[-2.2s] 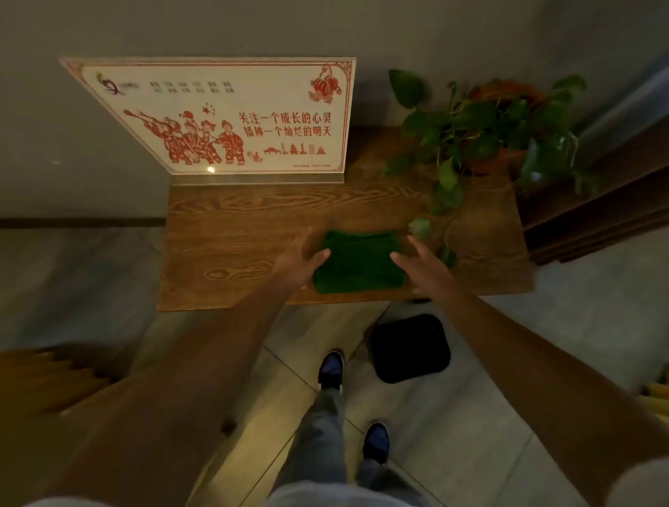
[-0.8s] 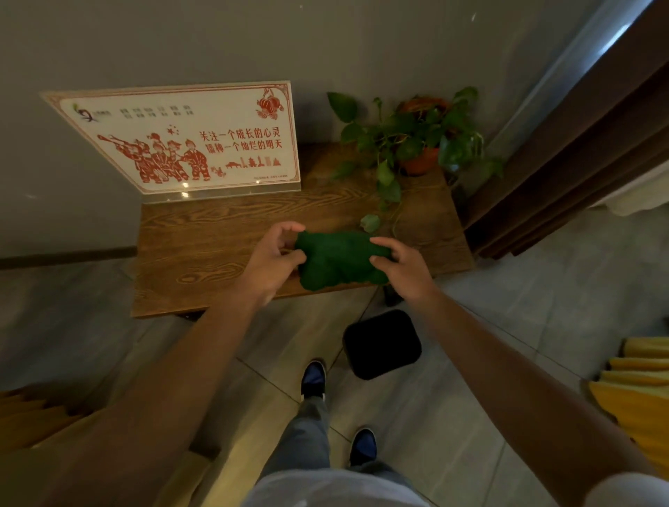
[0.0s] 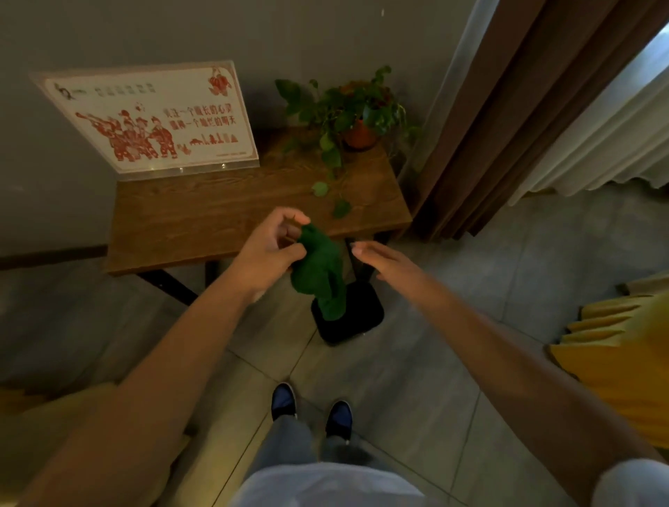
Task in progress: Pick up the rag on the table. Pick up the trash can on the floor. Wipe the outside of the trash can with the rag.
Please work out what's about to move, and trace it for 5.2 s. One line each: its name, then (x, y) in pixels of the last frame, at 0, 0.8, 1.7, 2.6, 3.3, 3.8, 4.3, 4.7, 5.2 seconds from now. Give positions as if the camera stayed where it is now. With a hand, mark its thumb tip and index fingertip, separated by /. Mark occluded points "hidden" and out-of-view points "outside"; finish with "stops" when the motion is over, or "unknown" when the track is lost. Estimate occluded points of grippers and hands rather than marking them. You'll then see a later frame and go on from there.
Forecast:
green rag: (319, 269) (296, 326) (329, 363) (332, 349) (338, 368) (340, 358) (350, 359) (350, 362) (364, 349)
black trash can: (352, 315) (352, 315) (352, 315) (352, 315) (352, 315) (352, 315) (352, 315) (346, 317) (336, 361)
left hand: (302, 251)/(308, 224) (259, 313)/(263, 289) (312, 339)/(313, 340) (330, 337)/(330, 331) (336, 362)/(339, 357) (337, 352)/(336, 343) (343, 341)/(344, 320) (337, 342)/(347, 330) (317, 351)/(319, 338)
right hand: (350, 243)/(349, 242) (303, 330)/(301, 318) (331, 358)/(329, 345) (339, 342)/(337, 335) (348, 362)/(344, 347) (345, 360)/(343, 348) (354, 360)/(354, 350) (354, 361)/(356, 351) (365, 347)/(367, 341)

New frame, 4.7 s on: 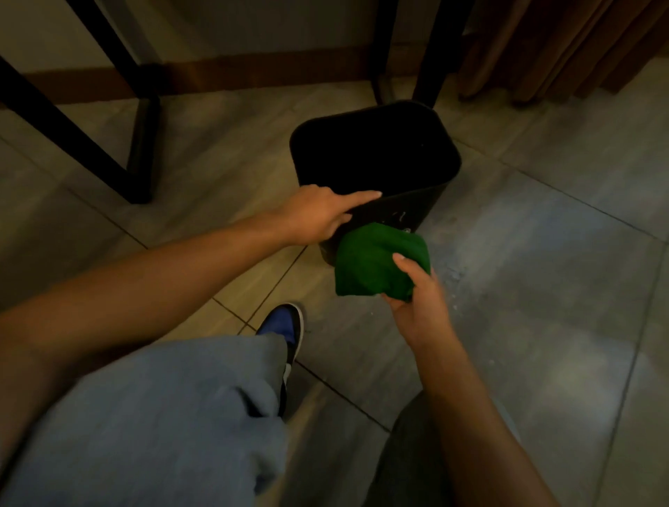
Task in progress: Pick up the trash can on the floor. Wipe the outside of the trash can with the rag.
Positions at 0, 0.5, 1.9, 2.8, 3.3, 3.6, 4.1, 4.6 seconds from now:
green rag: (380, 260) (422, 222) (355, 235) (422, 283) (352, 222) (411, 242) (414, 279) (369, 267)
black trash can: (375, 174) (349, 268) (366, 260) (361, 263) (367, 257) (363, 262) (355, 260) (362, 259)
left hand: (351, 213)/(377, 184) (300, 225)/(308, 198) (318, 240)/(314, 209) (310, 244)/(313, 212) (317, 253)/(325, 211) (310, 258)/(311, 220) (298, 248)/(303, 224) (300, 245)/(304, 218)
right hand: (391, 258)/(396, 241) (423, 214)/(432, 200) (331, 236)/(354, 210) (402, 272)/(429, 261) (332, 231)/(337, 200) (395, 236)/(407, 214) (389, 286)/(409, 263) (344, 280)/(356, 254)

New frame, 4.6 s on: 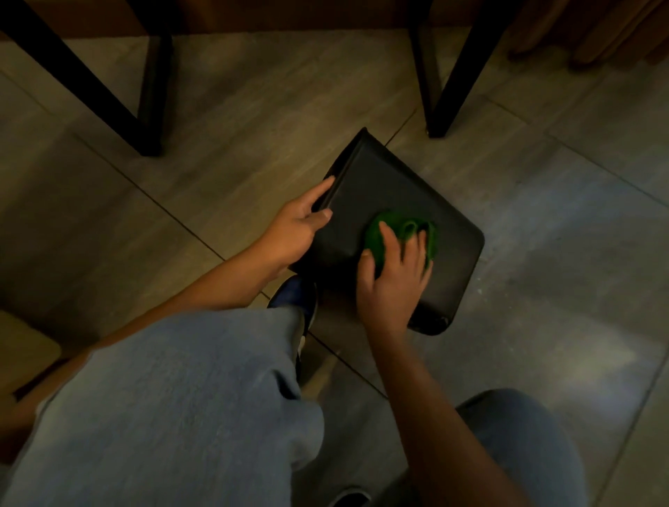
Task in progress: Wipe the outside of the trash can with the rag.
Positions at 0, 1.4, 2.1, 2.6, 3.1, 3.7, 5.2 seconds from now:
green rag: (399, 243) (455, 294) (477, 273) (487, 268) (493, 277) (409, 189) (409, 228)
black trash can: (387, 232) (374, 224) (369, 235) (392, 241) (393, 240) (398, 239) (404, 262)
left hand: (325, 213)/(331, 183) (323, 183)/(335, 152) (353, 171)/(374, 126) (355, 195)/(361, 140) (343, 194)/(349, 152) (354, 164)/(357, 143) (346, 193)/(354, 168)
right hand: (370, 255)/(385, 228) (471, 277)/(484, 268) (483, 259)/(501, 238) (478, 263)/(495, 242) (484, 271)/(506, 255) (388, 188)/(396, 158) (375, 246)/(392, 212)

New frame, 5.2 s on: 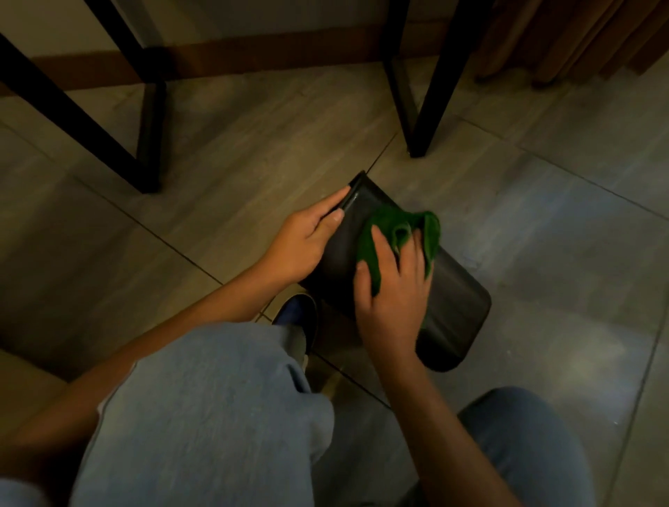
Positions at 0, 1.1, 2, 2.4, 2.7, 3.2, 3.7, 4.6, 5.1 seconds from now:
green rag: (397, 243) (469, 304) (357, 256) (381, 243) (393, 244) (481, 285) (416, 244) (479, 271) (484, 277)
black trash can: (395, 274) (391, 259) (395, 264) (414, 254) (411, 251) (393, 238) (385, 239) (388, 233) (391, 229)
left hand: (337, 215)/(343, 193) (326, 209)/(329, 188) (322, 201)/(308, 183) (347, 231)/(347, 185) (342, 229)/(340, 183) (322, 219)/(313, 175) (312, 219)/(315, 183) (318, 224)/(328, 195) (348, 238)/(356, 196)
right hand: (368, 262)/(381, 230) (472, 292)/(488, 281) (340, 260)/(347, 242) (363, 243)/(376, 221) (376, 248)/(387, 227) (484, 267)/(501, 257) (402, 243)/(416, 219) (486, 254)/(497, 242) (493, 257)/(504, 246)

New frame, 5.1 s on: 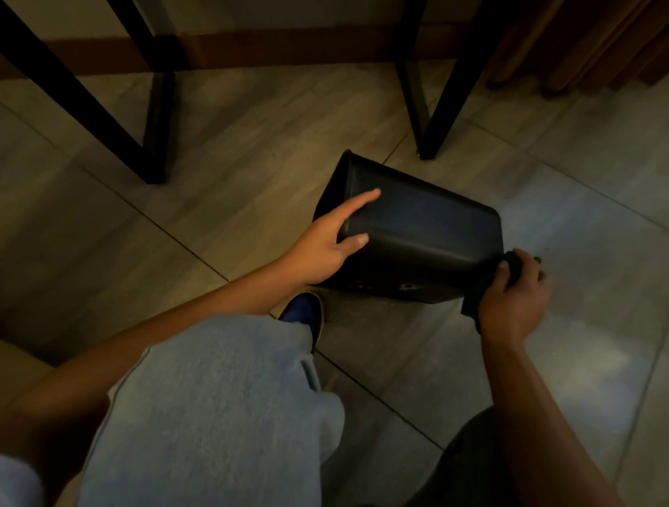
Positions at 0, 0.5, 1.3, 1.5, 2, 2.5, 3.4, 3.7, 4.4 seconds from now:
green rag: (495, 282) (485, 268) (482, 277) (484, 279) (482, 284) (471, 292) (446, 259) (411, 196) (457, 286)
black trash can: (408, 230) (380, 256) (386, 258) (385, 257) (384, 254) (377, 254) (381, 256) stops
left hand: (364, 238)/(373, 195) (440, 191)/(452, 149) (391, 239)/(401, 177) (365, 256)/(375, 214) (367, 228)/(383, 189) (368, 220)/(385, 183) (369, 236)/(374, 189) (374, 242)/(375, 190) (359, 230)/(362, 195)
right hand: (506, 263)/(517, 252) (489, 255)/(498, 242) (488, 262)/(493, 251) (491, 263)/(494, 252) (496, 267)/(501, 255) (485, 269)/(486, 257) (453, 245)/(454, 238) (397, 188)/(399, 171) (451, 285)/(460, 273)

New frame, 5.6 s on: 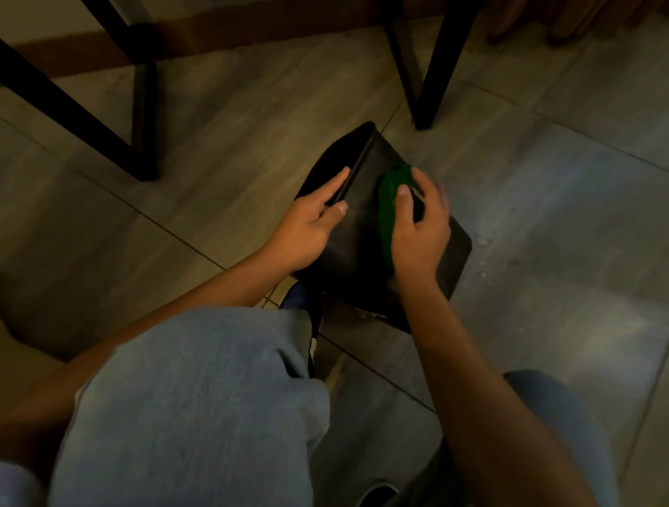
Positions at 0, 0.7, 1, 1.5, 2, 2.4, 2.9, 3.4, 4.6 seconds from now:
green rag: (399, 207) (417, 158) (400, 203) (384, 217) (435, 261) (353, 213) (448, 274) (370, 257) (443, 275)
black trash can: (376, 230) (383, 233) (382, 234) (382, 230) (371, 220) (375, 221) (374, 219) stops
left hand: (343, 203)/(346, 167) (343, 202)/(348, 170) (348, 202)/(353, 168) (339, 200)/(344, 168) (328, 198)/(329, 166) (328, 187)/(328, 163) (323, 192)/(313, 156) (319, 194)/(312, 161) (364, 248)/(369, 172)
right hand: (405, 189)/(417, 173) (405, 159)/(422, 141) (389, 210)/(418, 175) (366, 228)/(391, 201) (420, 265)/(435, 261) (330, 217)/(356, 191) (436, 277)/(461, 272) (344, 272)/(371, 240) (456, 259)/(497, 231)

